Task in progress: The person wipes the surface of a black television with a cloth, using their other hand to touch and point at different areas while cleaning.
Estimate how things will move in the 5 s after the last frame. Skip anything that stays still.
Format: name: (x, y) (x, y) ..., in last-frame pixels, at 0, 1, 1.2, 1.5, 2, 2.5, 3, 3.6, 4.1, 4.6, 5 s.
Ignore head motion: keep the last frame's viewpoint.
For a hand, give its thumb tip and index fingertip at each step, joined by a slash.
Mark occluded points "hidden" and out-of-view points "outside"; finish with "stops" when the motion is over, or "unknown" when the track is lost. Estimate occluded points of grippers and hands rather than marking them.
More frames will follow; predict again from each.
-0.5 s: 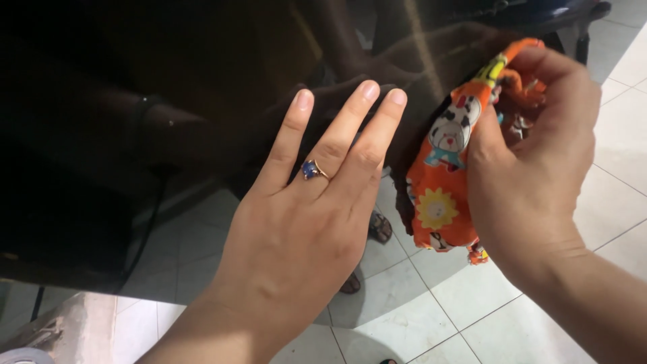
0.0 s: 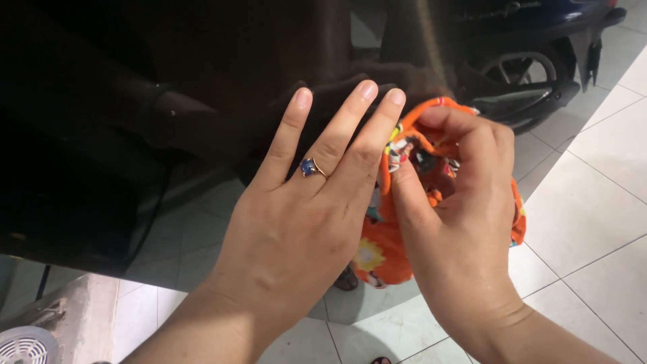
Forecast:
orange cartoon-print cloth: (409, 187) (414, 199) (404, 177) (450, 159) (437, 184) (407, 181) (451, 163) (406, 164) (470, 140) (428, 181) (433, 169)
left hand: (357, 183)/(364, 146) (356, 192)/(361, 150) (355, 203)/(360, 154) (356, 198)/(359, 147) (356, 186)/(355, 152) (355, 194)/(357, 150) (344, 198)/(348, 162) (343, 223)/(360, 147) (342, 215)/(363, 138) (335, 227)/(352, 149) (335, 220)/(353, 150)
right hand: (397, 161)/(425, 123) (405, 168)/(428, 137) (412, 126)/(440, 97) (469, 86)/(502, 69) (442, 142)/(472, 121) (410, 127)/(431, 102) (466, 119)/(494, 91) (419, 114)/(446, 85) (487, 81)/(515, 51) (435, 136)/(462, 117) (447, 106)/(471, 88)

